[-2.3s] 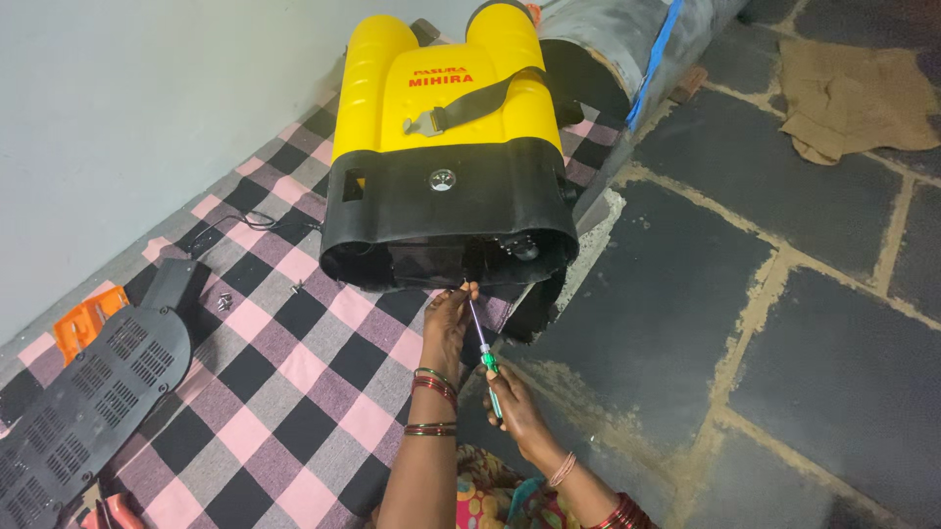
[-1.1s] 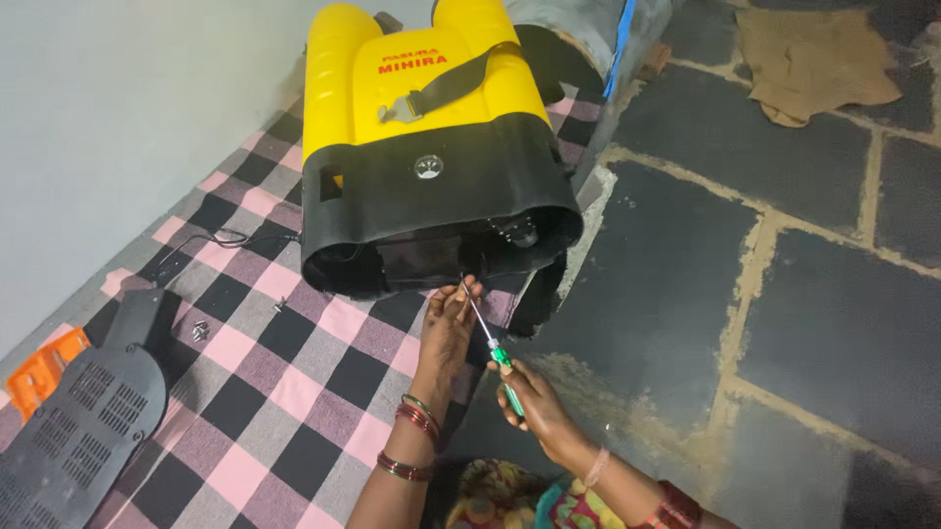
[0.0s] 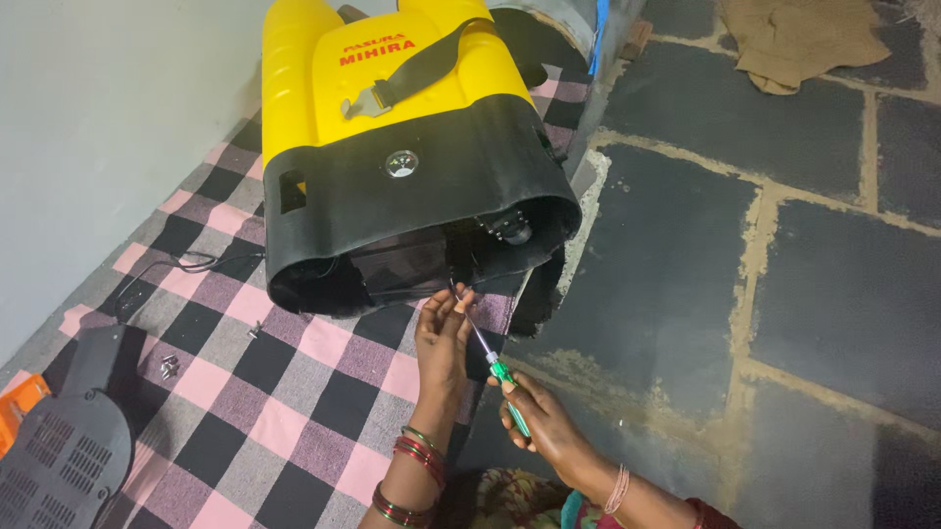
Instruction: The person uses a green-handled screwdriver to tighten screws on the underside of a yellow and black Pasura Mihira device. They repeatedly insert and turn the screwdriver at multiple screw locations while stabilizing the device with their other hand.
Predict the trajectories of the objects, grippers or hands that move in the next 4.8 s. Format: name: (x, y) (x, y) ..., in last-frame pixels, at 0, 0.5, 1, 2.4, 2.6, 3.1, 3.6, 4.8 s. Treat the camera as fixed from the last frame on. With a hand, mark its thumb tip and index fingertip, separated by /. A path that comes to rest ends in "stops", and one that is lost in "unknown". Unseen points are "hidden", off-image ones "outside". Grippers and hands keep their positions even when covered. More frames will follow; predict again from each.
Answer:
green-handled screwdriver: (493, 359) (490, 360) (482, 366) (475, 369) (476, 367) (476, 364) (475, 353) (478, 347)
left hand: (457, 308)/(450, 294) (459, 311)/(446, 296) (451, 310)/(435, 295) (444, 310)/(432, 297) (445, 310)/(431, 297) (444, 312)/(430, 298) (443, 309)/(432, 298) (457, 310)/(445, 295)
right hand: (506, 383)/(489, 385) (504, 380)/(490, 386) (492, 388)/(484, 398) (483, 395)/(476, 411) (485, 393)/(478, 410) (483, 392)/(477, 407) (482, 377)/(477, 392) (482, 368)/(476, 378)

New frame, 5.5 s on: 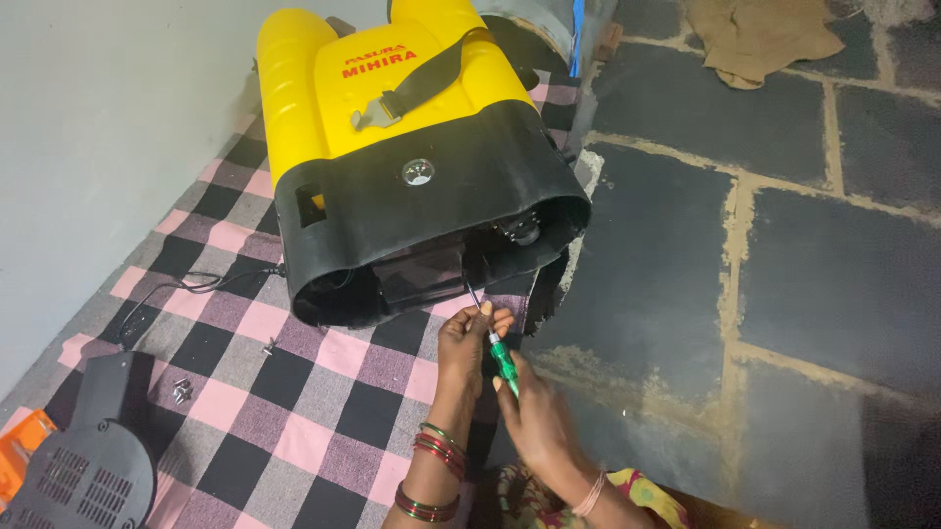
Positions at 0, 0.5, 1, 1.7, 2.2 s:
right hand: (498, 372)/(503, 360) (514, 361)/(493, 368) (504, 365)/(484, 362) (515, 368)/(490, 367) (506, 364)/(507, 354)

